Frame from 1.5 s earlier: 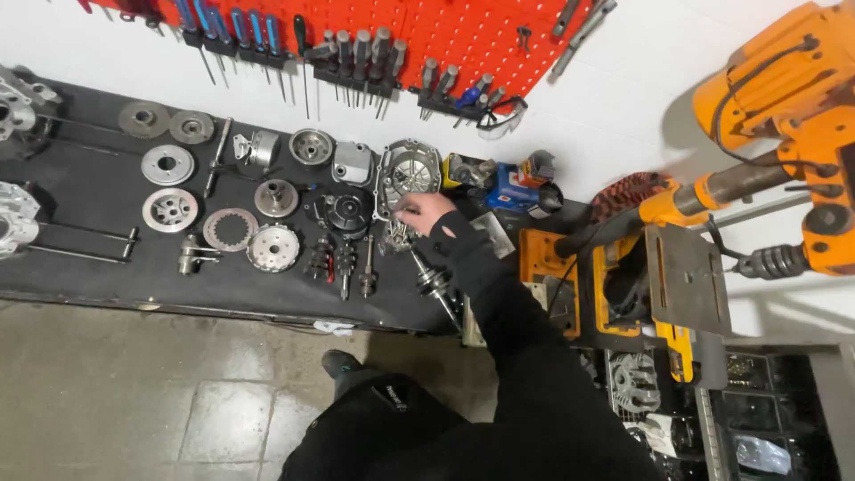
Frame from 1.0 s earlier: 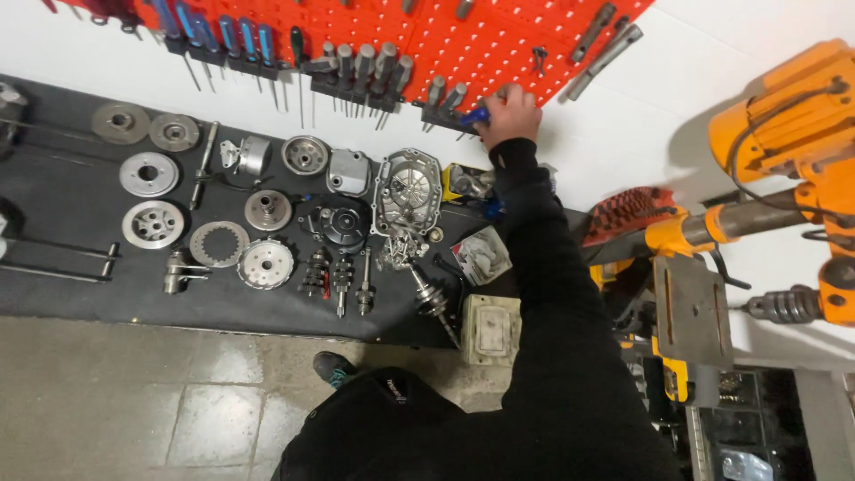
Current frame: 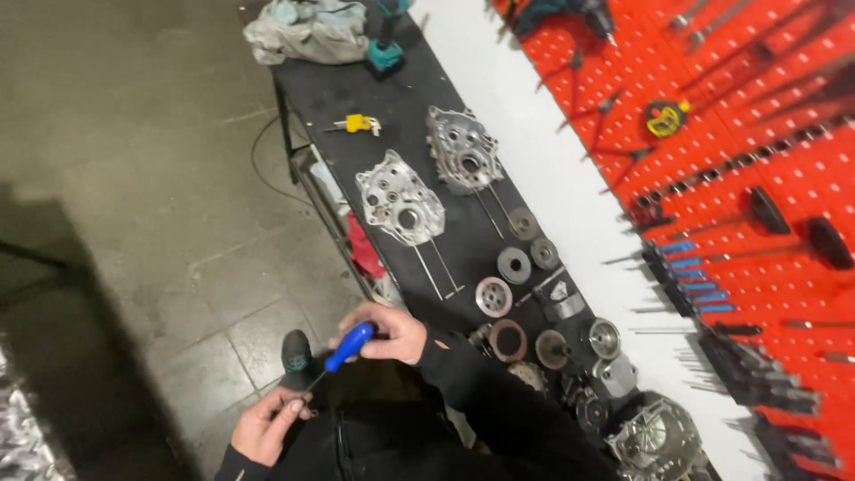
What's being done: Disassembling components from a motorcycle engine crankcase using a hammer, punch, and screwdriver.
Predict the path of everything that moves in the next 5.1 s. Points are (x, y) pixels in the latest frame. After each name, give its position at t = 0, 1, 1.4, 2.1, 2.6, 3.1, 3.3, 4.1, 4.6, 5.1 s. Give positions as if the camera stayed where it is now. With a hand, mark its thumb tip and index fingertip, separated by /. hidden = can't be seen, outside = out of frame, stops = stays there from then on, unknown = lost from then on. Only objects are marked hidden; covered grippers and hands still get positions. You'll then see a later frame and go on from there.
blue-handled screwdriver: (339, 357) outside outside outside outside hidden hidden hidden hidden hidden
left hand: (298, 404)/(307, 401) outside outside outside outside unknown
right hand: (358, 353)/(340, 333) outside outside outside outside unknown

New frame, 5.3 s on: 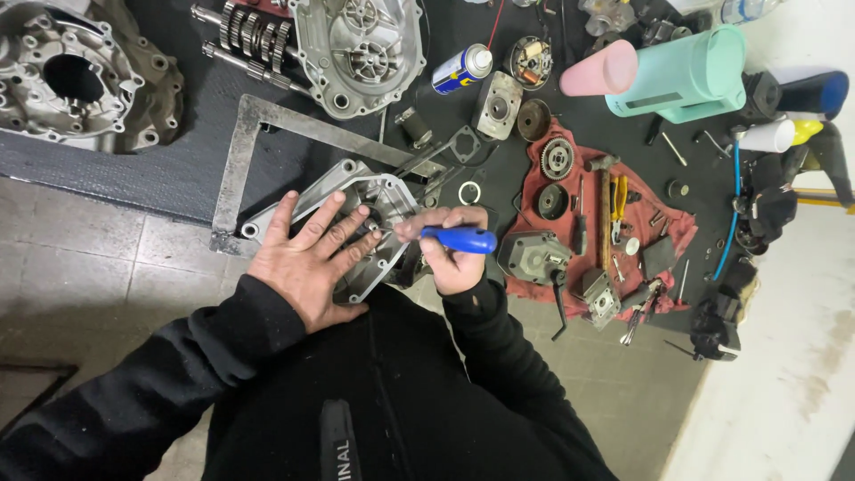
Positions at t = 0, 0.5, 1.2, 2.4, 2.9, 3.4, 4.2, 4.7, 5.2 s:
blue-handled screwdriver: (436, 237) (419, 225) (397, 231) (400, 226) (395, 269) (417, 251) (419, 218) (377, 219) (362, 212)
right hand: (424, 237)/(451, 223) (402, 231)/(417, 210) (384, 242)/(380, 222) (387, 240)/(382, 225) (374, 276)/(372, 261) (389, 246)/(392, 233) (395, 221)/(394, 214) (361, 232)/(368, 202) (414, 232)/(395, 237)

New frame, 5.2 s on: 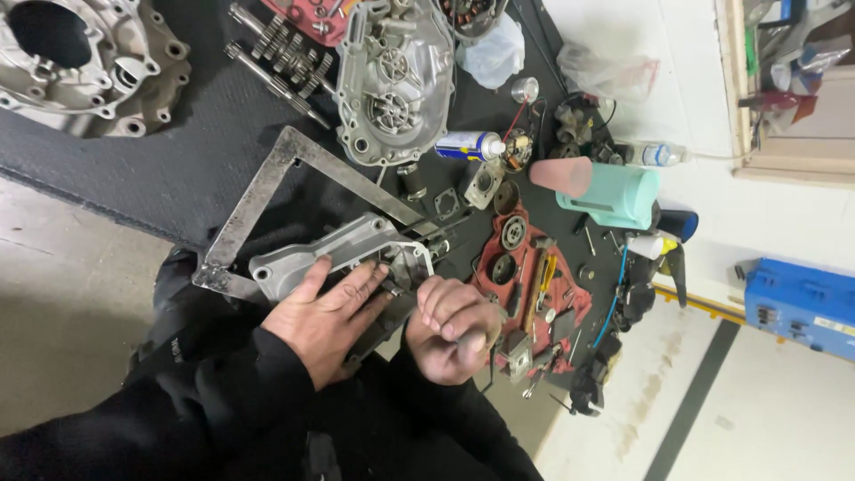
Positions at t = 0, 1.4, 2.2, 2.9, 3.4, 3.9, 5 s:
blue-handled screwdriver: (421, 305) (428, 294) (458, 314) (460, 335) (508, 334) (458, 346) (457, 311)
right hand: (481, 341)/(447, 333) (520, 349)/(471, 344) (500, 331)/(459, 316) (514, 359)/(469, 351) (584, 360)/(564, 345) (512, 393)/(489, 381) (518, 313)/(485, 319)

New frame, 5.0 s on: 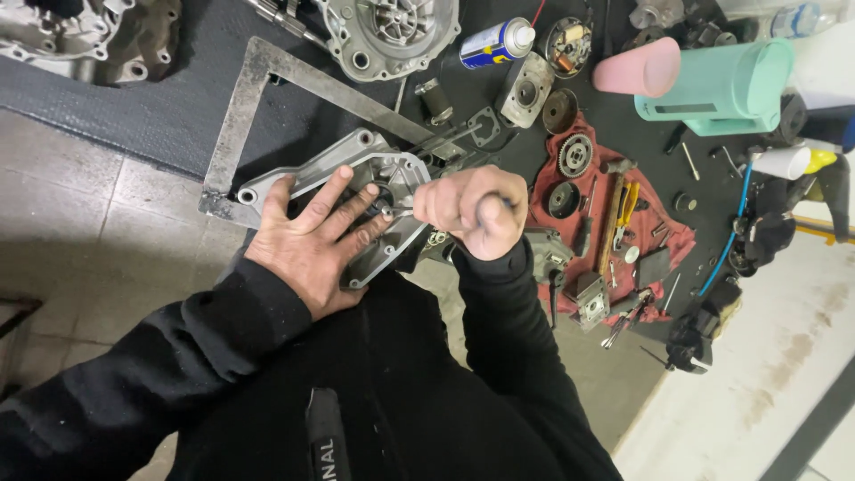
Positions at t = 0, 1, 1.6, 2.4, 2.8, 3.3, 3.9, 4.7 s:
blue-handled screwdriver: (427, 210) (425, 176) (551, 143) (398, 173) (392, 176) (392, 169) (388, 159) (393, 175)
left hand: (361, 297)/(386, 219) (359, 294)/(383, 216) (357, 289)/(385, 209) (368, 285)/(382, 207) (367, 288)/(381, 211) (368, 286)/(386, 204) (365, 288)/(392, 206) (369, 286)/(394, 200)
right hand: (497, 205)/(472, 223) (386, 186)/(397, 177) (479, 157)/(507, 126) (384, 175)/(386, 134) (378, 155)/(376, 132) (380, 171)/(363, 122) (385, 174)/(364, 123) (392, 183)/(379, 133)

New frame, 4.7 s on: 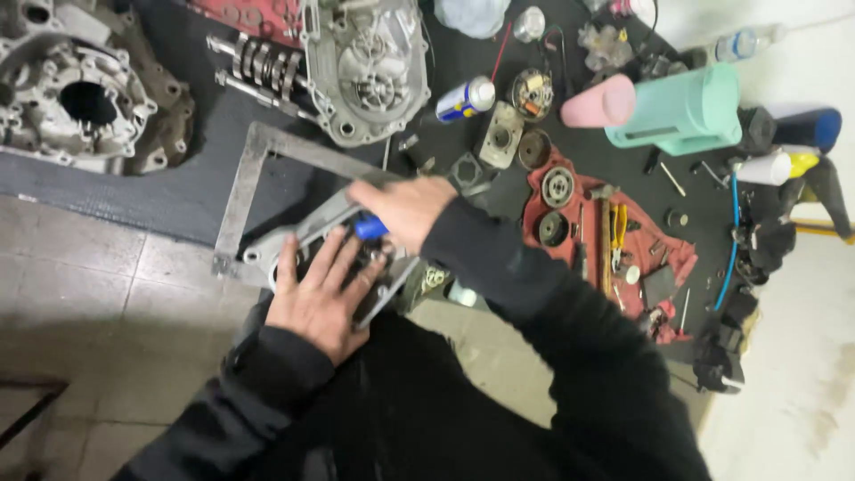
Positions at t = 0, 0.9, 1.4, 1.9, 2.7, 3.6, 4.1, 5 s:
blue-handled screwdriver: (382, 226) (486, 204) (439, 201) (478, 193) stops
wooden-handled ball-peen hammer: (604, 243) (604, 243) (604, 243) (603, 221) (689, 280) (423, 280) (427, 283) (429, 285)
right hand: (381, 233)/(364, 191) (485, 217)/(505, 176) (438, 212)/(434, 203) (598, 250)/(615, 243) (663, 277)/(674, 235) (425, 303)/(434, 254) (432, 300)/(438, 249) (438, 300)/(438, 252)

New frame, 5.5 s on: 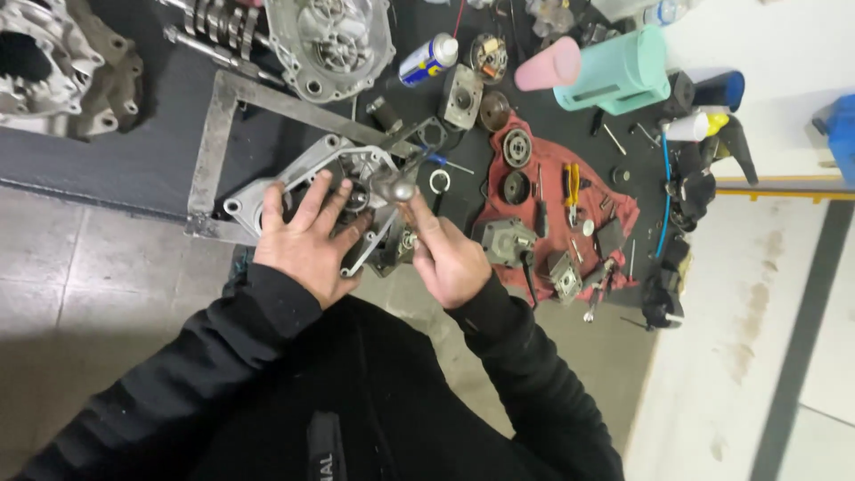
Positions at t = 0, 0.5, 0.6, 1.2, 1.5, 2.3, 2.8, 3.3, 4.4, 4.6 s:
wooden-handled ball-peen hammer: (414, 227) (407, 231) (405, 227) (384, 236) (368, 239) (377, 252) (375, 249) (553, 296) (443, 225) (469, 217)
angular aluminium crankcase with shaft: (321, 203) (320, 211) (325, 209) (321, 210) stops
left hand: (355, 279)/(363, 217) (356, 285)/(363, 221) (356, 286)/(362, 223) (330, 308)/(337, 242) (327, 309)/(340, 241) (328, 301)/(337, 246) (325, 300)/(337, 242) (331, 295)/(293, 182) stops
right hand: (421, 248)/(418, 189) (412, 255)/(409, 199) (417, 246)/(411, 187) (383, 256)/(386, 216) (374, 264)/(367, 220) (385, 272)/(376, 229) (385, 271)/(378, 226) (619, 338)/(585, 293) (471, 237)/(477, 222) (477, 194)/(476, 200)

